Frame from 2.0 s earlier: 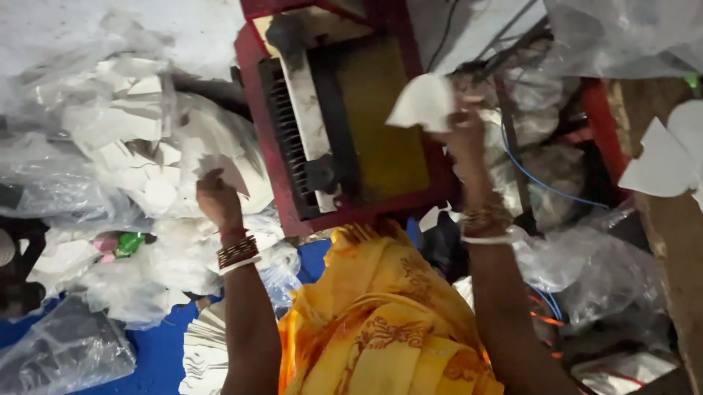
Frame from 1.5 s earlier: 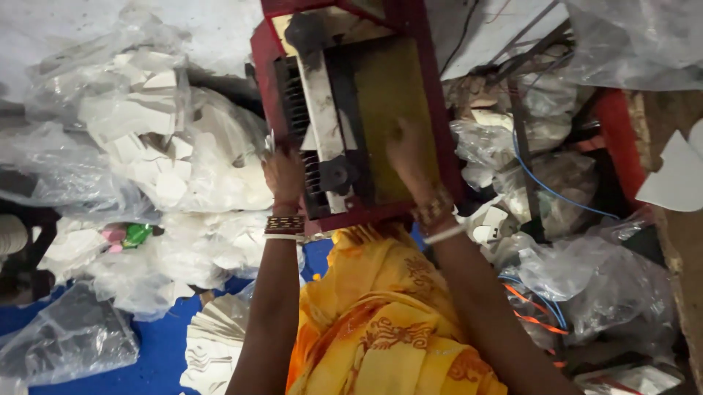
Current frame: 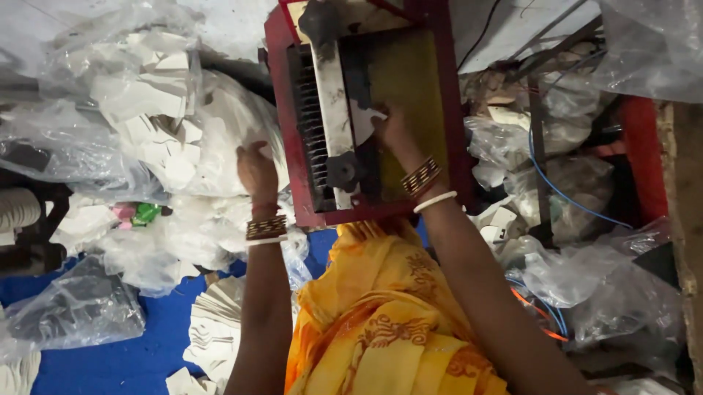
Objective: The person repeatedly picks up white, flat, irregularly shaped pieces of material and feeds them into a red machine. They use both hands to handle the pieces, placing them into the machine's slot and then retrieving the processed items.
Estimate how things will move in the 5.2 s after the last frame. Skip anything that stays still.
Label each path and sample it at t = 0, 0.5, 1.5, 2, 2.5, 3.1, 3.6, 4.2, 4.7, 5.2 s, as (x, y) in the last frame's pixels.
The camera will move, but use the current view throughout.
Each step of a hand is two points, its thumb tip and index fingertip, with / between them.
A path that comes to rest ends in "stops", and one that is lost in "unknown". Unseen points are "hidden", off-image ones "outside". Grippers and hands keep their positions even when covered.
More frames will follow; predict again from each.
bunch of white cut pieces: (260, 154) (271, 130) (251, 139) (288, 125) (301, 117) (276, 147) (263, 150) (293, 109) (291, 114) (250, 117)
white cut piece: (365, 121) (295, 130) hidden hidden hidden hidden hidden hidden hidden hidden
white cut piece: outside outside (450, 104) (324, 137) (330, 109) hidden hidden hidden hidden hidden
white cut piece: hidden hidden hidden hidden outside outside (438, 106) (314, 114) (320, 122) hidden
left hand: (256, 156)/(261, 142) (294, 136)/(270, 133) (248, 154)/(252, 143) (312, 140)/(293, 135) (299, 122)/(291, 122) (262, 161)/(246, 129) (263, 160)/(265, 149) (319, 121)/(298, 113) (301, 123)/(288, 119) (255, 135)/(232, 118)
right hand: (375, 119)/(375, 105) (589, 149)/(599, 135) (466, 114)/(472, 104) (434, 115)/(443, 99) outside outside (454, 120)/(460, 106) (597, 139)/(603, 129) outside outside

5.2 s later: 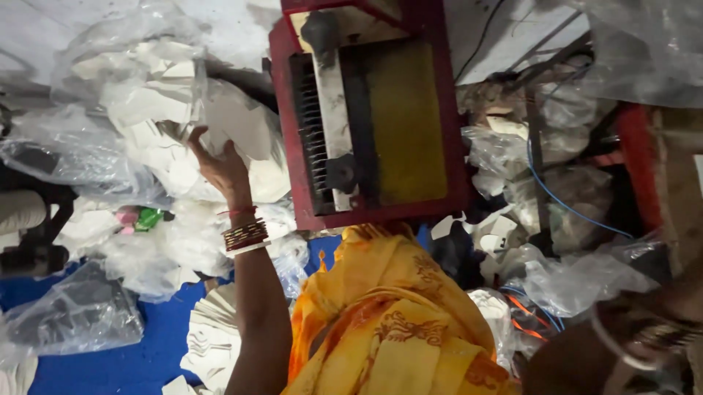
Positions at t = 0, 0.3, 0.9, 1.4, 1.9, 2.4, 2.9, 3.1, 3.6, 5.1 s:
bunch of white cut pieces: (223, 126) (236, 124) (273, 126) (260, 108) (234, 136) (245, 148) (278, 120) (271, 127) (260, 110) (291, 87)
white cut piece: hidden (433, 102) (309, 130) (290, 129) hidden hidden hidden hidden hidden hidden
white cut piece: hidden hidden hidden (702, 180) (682, 175) (383, 112) (305, 128) (295, 129) hidden hidden
white cut piece: hidden hidden hidden hidden hidden hidden hidden outside outside (327, 97)
left hand: (228, 144)/(204, 128) (233, 153)/(233, 133) (297, 140)/(282, 125) (279, 125)/(264, 117) (231, 151)/(189, 129) (240, 150)/(245, 141) (307, 134)/(285, 119) (296, 131)/(270, 123) (257, 122)/(239, 110) (306, 103)/(294, 97)
right hand: (639, 133)/(671, 116) (450, 134)/(464, 116) (424, 145)/(437, 126) (677, 182)/(699, 180) (632, 191)/(663, 187) (398, 119)/(402, 113) (495, 140)/(507, 125) (671, 168)/(689, 165) outside outside

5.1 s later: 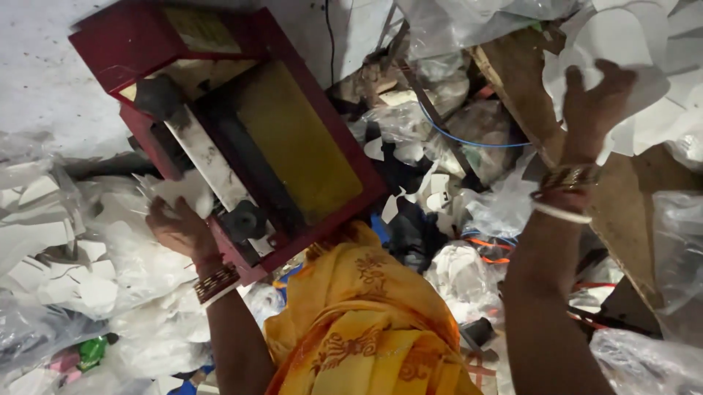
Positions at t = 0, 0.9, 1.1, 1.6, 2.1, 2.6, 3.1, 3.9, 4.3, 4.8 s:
bunch of white cut pieces: (157, 193) (165, 240) (168, 230) (181, 216) (159, 213) (173, 228) (185, 201) (189, 204) (144, 251) (189, 235)
white cut piece: (615, 60) (347, 127) (267, 158) (206, 199) hidden hidden hidden hidden hidden hidden
white cut piece: hidden hidden hidden hidden (627, 37) (510, 19) (267, 147) hidden hidden hidden
white cut piece: hidden hidden hidden hidden hidden hidden hidden hidden (638, 111) (308, 145)
left hand: (182, 200)/(166, 201) (169, 251)/(170, 237) (180, 241)/(182, 230) (205, 212)/(181, 219) (166, 223)/(142, 223) (173, 242)/(157, 220) (208, 204)/(201, 198) (190, 213)/(163, 204) (143, 260)/(130, 253) (193, 246)/(191, 231)
right hand: (573, 80)/(598, 64) (367, 129)/(369, 114) (286, 158)/(288, 153) (493, 110)/(511, 106) (597, 60)/(628, 25) (456, 60)/(460, 35) (298, 147)/(292, 129) (595, 83)/(620, 53) (613, 42)/(621, 31) (323, 131)/(319, 118)

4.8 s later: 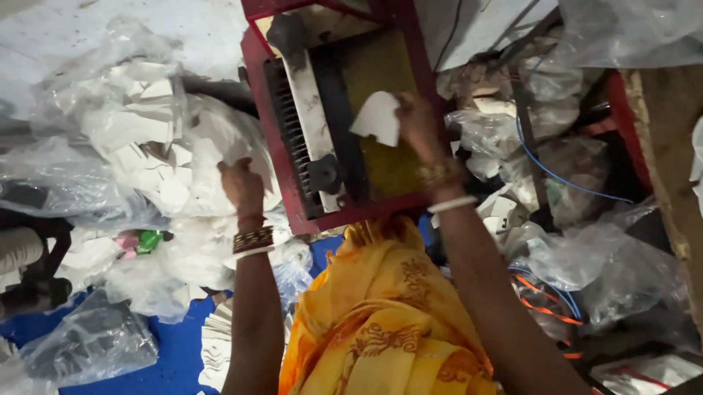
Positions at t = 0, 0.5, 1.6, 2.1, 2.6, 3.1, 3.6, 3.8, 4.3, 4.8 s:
bunch of white cut pieces: (244, 162) (259, 133) (224, 155) (249, 145) (262, 142) (236, 117) (211, 157) (214, 163) (245, 144) (250, 131)
white cut piece: (377, 118) (290, 136) hidden hidden hidden hidden hidden hidden hidden hidden
white cut piece: hidden hidden (380, 98) (341, 121) (287, 141) hidden hidden hidden hidden hidden
white cut piece: hidden hidden hidden hidden hidden (691, 119) (663, 127) (657, 107) (355, 105) (276, 132)
left hand: (243, 173)/(246, 160) (286, 151)/(265, 143) (217, 168)/(221, 158) (267, 153)/(263, 147) (275, 136)/(265, 142) (233, 123)/(191, 97) (205, 169)/(207, 161) (207, 171)/(208, 164) (248, 153)/(253, 144) (272, 140)/(260, 139)
right hand: (396, 110)/(396, 97) (464, 120)/(469, 101) (412, 101)/(411, 92) (366, 129)/(359, 113) (562, 132)/(567, 115) (653, 120)/outside (607, 159)/(658, 132) (648, 129)/(659, 118) (373, 115)/(379, 103) (478, 119)/(483, 108)

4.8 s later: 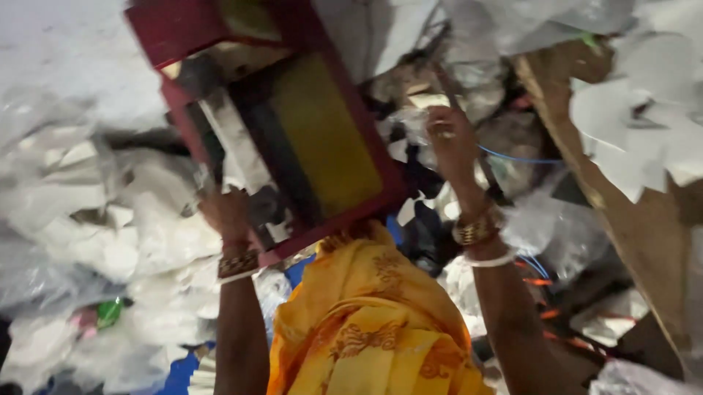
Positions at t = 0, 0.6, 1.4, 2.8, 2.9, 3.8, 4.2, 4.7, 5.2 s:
bunch of white cut pieces: (205, 181) (185, 170) (184, 212) (176, 172) (165, 185) (209, 192) (222, 160) (195, 165) (182, 184)
white cut piece: hidden (609, 113) (537, 60) hidden hidden hidden hidden hidden hidden
white cut piece: hidden hidden (647, 168) (639, 141) (627, 137) (288, 132) (252, 161) hidden hidden
white cut piece: hidden hidden hidden (680, 135) (680, 135) (680, 135) (680, 135) (653, 136) (469, 95)
left hand: (231, 185)/(218, 186) (184, 189)/(170, 184) (181, 220)/(186, 211) (182, 186)/(171, 188) (165, 202)/(153, 200) (203, 200)/(206, 186) (246, 164)/(227, 162) (203, 175)/(174, 165) (174, 201)/(178, 193)
right hand: (429, 124)/(431, 113) (572, 129)/(604, 112) (483, 89)/(488, 60) (592, 162)/(626, 148) (622, 164)/(637, 158) (327, 147)/(307, 134) (461, 139)/(462, 120) (635, 156)/(675, 155) (505, 108)/(497, 99)

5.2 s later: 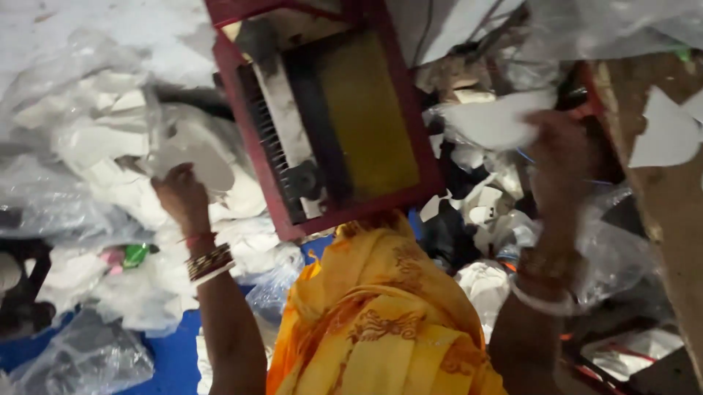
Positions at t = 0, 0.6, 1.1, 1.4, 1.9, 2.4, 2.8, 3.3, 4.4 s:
bunch of white cut pieces: (196, 159) (232, 133) (232, 136) (220, 141) (211, 97) outside outside outside hidden
white cut piece: (494, 118) (313, 124) (264, 147) (249, 144) hidden hidden hidden hidden hidden
white cut piece: (665, 132) (665, 132) (665, 132) (665, 132) (665, 132) (665, 132) (665, 132) (602, 103) (342, 74)
left hand: (186, 175)/(190, 168) (249, 152)/(246, 145) (242, 152)/(247, 143) (198, 154)/(199, 143) (210, 139)/(114, 83) (366, 135)/(361, 83) (325, 164)/(326, 142) (363, 156)/(371, 140) (234, 150)/(234, 139)
right hand: (531, 135)/(524, 124) (336, 132)/(336, 106) (372, 159)/(374, 139) (337, 170)/(335, 155) (229, 169)/(246, 87) outside outside (580, 122)/(617, 100) (369, 80)/(368, 72)

